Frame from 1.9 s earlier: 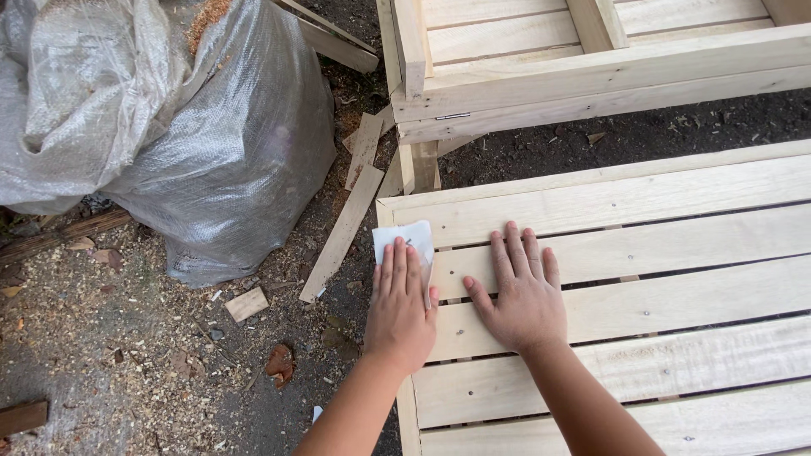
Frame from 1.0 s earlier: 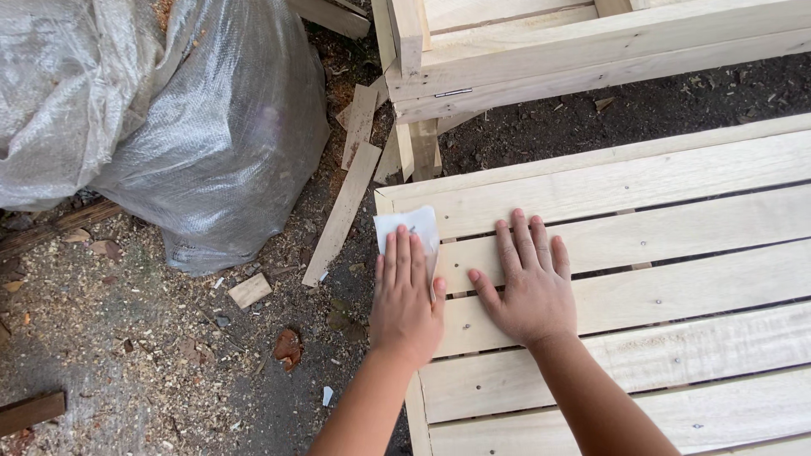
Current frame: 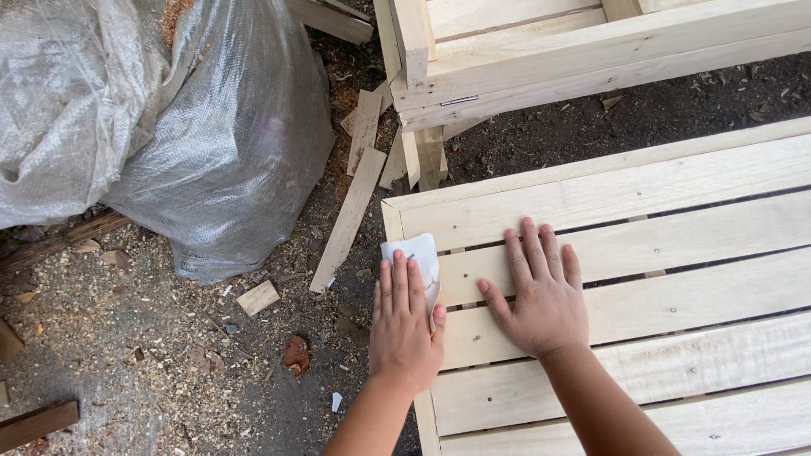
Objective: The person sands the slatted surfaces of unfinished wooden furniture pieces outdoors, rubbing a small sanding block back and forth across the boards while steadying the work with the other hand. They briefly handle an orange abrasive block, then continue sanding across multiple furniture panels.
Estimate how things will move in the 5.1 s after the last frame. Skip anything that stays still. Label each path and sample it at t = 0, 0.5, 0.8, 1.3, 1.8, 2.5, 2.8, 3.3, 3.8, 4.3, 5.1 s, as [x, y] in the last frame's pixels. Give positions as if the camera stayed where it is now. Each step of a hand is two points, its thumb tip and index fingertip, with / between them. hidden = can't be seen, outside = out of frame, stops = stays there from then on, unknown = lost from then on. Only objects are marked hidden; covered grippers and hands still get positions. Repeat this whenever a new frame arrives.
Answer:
white folded sandpaper sheet: [412, 261] [400, 201] [409, 247] [411, 216] [428, 224] [428, 187] [438, 237] [390, 190] [393, 194] [420, 247] [412, 239]
left hand: [439, 287]/[405, 244] [430, 252]/[395, 215] [441, 276]/[407, 232] [443, 271]/[412, 233] [457, 270]/[426, 225] [456, 241]/[432, 201] [466, 266]/[443, 219] [429, 242]/[395, 205] [433, 239]/[395, 205] [449, 281]/[419, 238] [446, 282]/[418, 240]
right hand: [482, 280]/[514, 227] [483, 283]/[514, 230] [485, 283]/[516, 228] [482, 283]/[513, 230] [478, 284]/[508, 232] [490, 279]/[509, 230] [485, 282]/[505, 232] [480, 277]/[496, 230] [487, 275]/[503, 228] [481, 266]/[520, 216] [483, 269]/[518, 222]

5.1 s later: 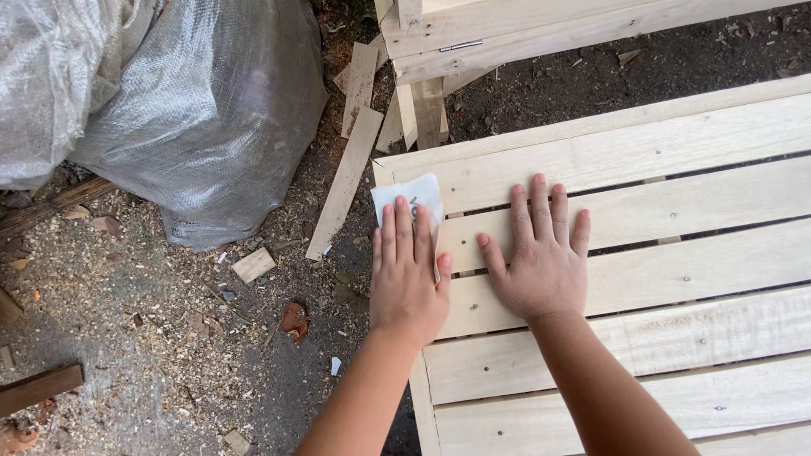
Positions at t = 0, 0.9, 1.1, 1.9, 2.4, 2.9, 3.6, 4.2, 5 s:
white folded sandpaper sheet: [408, 204] [420, 229] [402, 162] [411, 199] [406, 169] [408, 235] [390, 142] [402, 204] [408, 214]
left hand: [444, 250]/[414, 206] [455, 259]/[422, 209] [439, 226]/[405, 183] [441, 238]/[399, 196] [448, 240]/[414, 189] [442, 271]/[421, 216] [439, 189]/[398, 148] [443, 230]/[409, 182] [445, 245]/[407, 200]

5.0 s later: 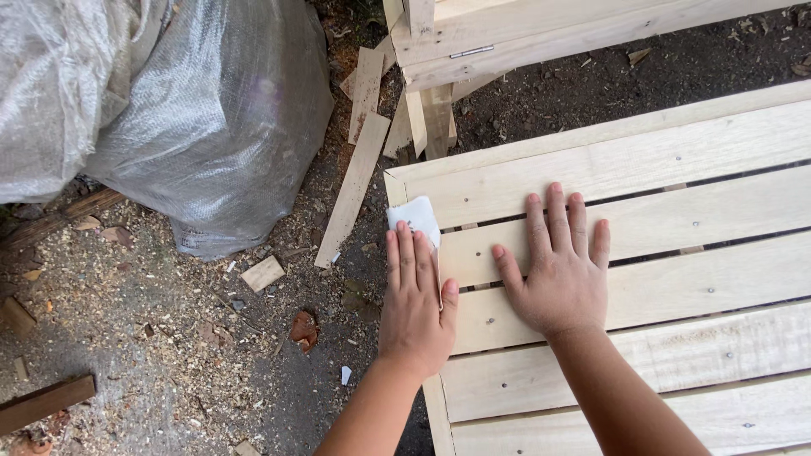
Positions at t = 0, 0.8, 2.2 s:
white folded sandpaper sheet: [414, 225] [437, 198] [434, 204]
left hand: [453, 256]/[414, 211] [467, 250]/[444, 198] [467, 255]/[441, 205]
right hand: [498, 246]/[538, 192] [498, 240]/[538, 186] [558, 263]/[622, 225]

